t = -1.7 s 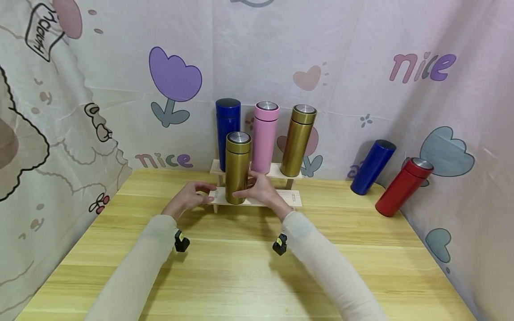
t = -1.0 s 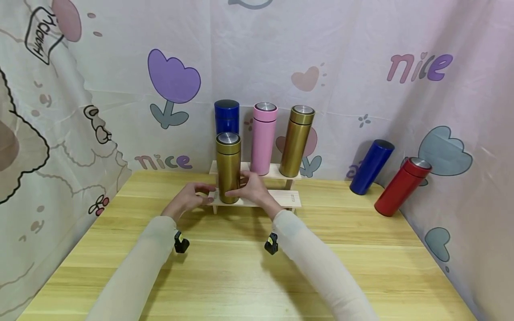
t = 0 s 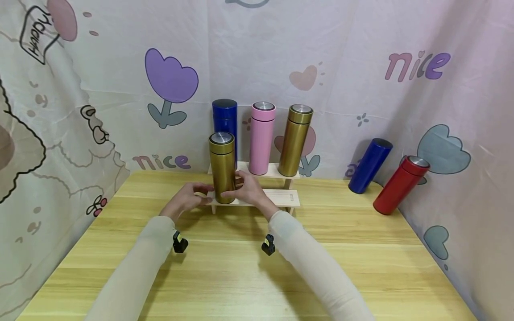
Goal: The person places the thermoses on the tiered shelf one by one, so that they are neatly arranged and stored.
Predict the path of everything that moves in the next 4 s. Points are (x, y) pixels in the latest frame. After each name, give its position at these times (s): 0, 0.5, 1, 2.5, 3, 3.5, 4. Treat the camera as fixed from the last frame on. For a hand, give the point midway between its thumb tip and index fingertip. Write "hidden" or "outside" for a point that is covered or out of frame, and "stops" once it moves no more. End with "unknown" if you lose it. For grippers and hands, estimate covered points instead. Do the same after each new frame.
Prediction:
right hand: (219, 186) (220, 186) (222, 186) (270, 186) (288, 186) (312, 190) (334, 198)

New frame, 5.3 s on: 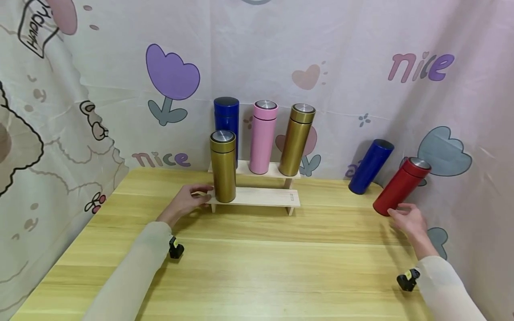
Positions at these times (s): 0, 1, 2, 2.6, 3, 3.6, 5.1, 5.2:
red thermos: (402, 186) (401, 187) (395, 183) (380, 169) (371, 165) (340, 165) (300, 166) (297, 166)
right hand: (395, 209) (394, 204) (384, 196) (368, 183) (358, 181) (329, 182) (288, 182) (286, 183)

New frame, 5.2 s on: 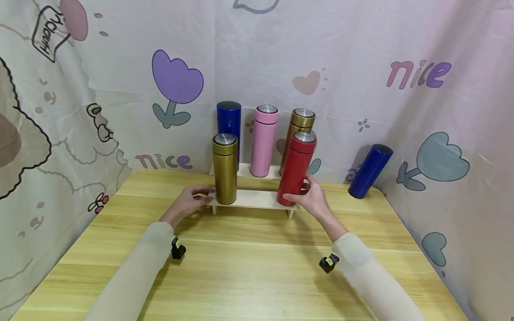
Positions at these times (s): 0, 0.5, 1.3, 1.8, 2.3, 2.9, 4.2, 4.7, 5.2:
red thermos: (296, 169) (283, 170) (270, 170) (265, 171) stops
right hand: (286, 186) (274, 186) (261, 186) (257, 186) (255, 186) (255, 186) (254, 187) (267, 191) (297, 188)

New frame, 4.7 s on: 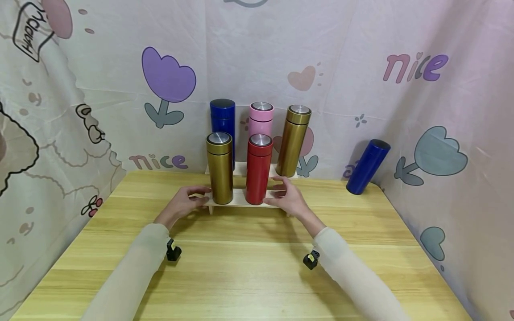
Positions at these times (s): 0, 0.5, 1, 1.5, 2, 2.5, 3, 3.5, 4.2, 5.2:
right hand: (263, 190) (293, 186) (323, 185) (341, 186) (355, 187) (366, 190) (364, 189) (363, 184) stops

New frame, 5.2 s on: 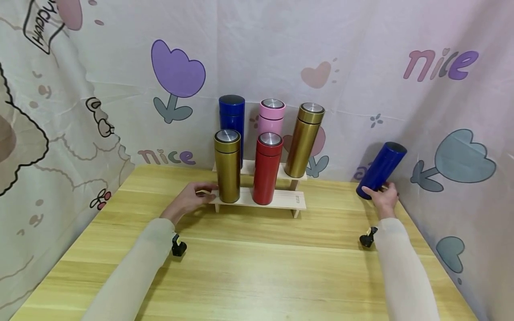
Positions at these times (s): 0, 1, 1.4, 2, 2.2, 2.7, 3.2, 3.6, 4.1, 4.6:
blue thermos: (381, 170) (372, 165) (359, 164) (341, 164) (336, 165) (320, 170) (307, 172) (303, 172) stops
right hand: (373, 185) (361, 181) (348, 180) (332, 180) (326, 182) (311, 187) (300, 189) (297, 190) stops

